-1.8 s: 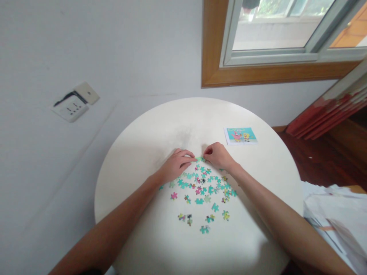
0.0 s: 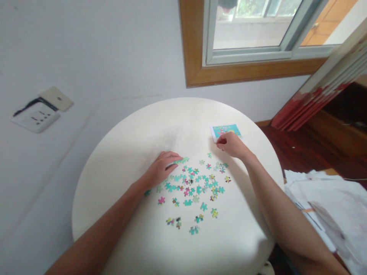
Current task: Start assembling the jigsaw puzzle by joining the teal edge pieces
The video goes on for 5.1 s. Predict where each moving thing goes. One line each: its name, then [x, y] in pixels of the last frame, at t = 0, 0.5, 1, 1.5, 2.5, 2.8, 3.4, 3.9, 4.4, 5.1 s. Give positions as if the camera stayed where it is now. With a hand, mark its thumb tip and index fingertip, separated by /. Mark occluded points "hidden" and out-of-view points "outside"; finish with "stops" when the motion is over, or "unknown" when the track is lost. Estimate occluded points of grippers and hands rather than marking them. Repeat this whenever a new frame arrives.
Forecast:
right hand: [218, 146]/[217, 147] [215, 154]/[210, 156] [218, 155]/[212, 157] [221, 153]/[216, 155] [230, 162]/[227, 162] [228, 165]/[226, 163] [229, 166]/[227, 163] [227, 160]/[225, 158] [227, 168]/[225, 159] [223, 160]/[224, 156]

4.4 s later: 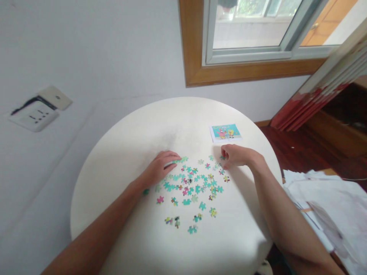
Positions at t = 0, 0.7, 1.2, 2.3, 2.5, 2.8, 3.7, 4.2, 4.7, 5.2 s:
teal and green edge piece: hidden hidden [216, 160] [216, 154] [210, 154] [197, 154] [189, 160] stops
right hand: [226, 168]/[224, 158] [222, 159]/[223, 156] [223, 165]/[217, 161] [218, 158]/[215, 157] [213, 155]/[209, 155] [198, 156]/[197, 158] [191, 161]/[191, 165] [192, 159]/[190, 162] stops

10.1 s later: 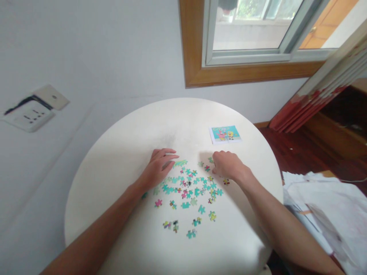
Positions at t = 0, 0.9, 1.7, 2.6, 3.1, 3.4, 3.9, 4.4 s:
left hand: [173, 161]/[179, 159] [181, 171]/[189, 166] [180, 170]/[188, 164] [172, 164]/[174, 162] [170, 159]/[173, 158] [178, 166]/[185, 160] [181, 170]/[188, 160] [182, 171]/[188, 162]

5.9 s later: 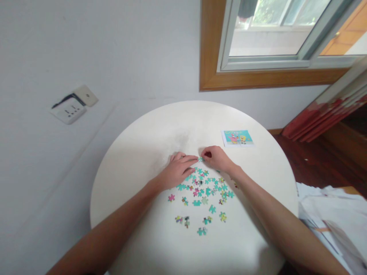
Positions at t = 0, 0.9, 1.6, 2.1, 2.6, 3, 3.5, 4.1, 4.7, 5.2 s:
teal edge puzzle piece: [222, 162] [222, 162] [222, 162] [222, 162] [222, 162] [222, 162] [222, 162] [221, 161] [209, 159] [206, 159]
left hand: [195, 170]/[201, 162] [183, 158]/[185, 155] [184, 162]/[184, 159] [183, 159]/[183, 157] [177, 149]/[180, 151] [178, 149]/[180, 151] [178, 150]/[181, 151] [184, 155]/[186, 154] [194, 171]/[200, 162] [196, 172]/[201, 163]
right hand: [205, 157]/[202, 159] [209, 156]/[208, 157] [206, 159]/[205, 160] [204, 157]/[204, 157] [215, 147]/[212, 149] [227, 140]/[225, 142] [227, 145]/[224, 147] [225, 164]/[221, 161] [213, 158]/[212, 159] [211, 158]/[208, 159]

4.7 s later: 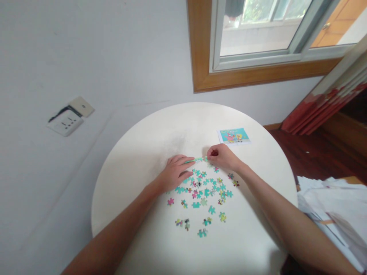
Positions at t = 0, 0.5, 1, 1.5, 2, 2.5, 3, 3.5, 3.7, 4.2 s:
left hand: [192, 173]/[197, 164] [193, 174]/[198, 165] [193, 174]/[198, 165] [193, 174]/[198, 165] [182, 162]/[184, 160] [182, 161]/[182, 160] [180, 164]/[180, 161] [181, 164]/[182, 162] [181, 163]/[181, 162] [178, 160]/[179, 159]

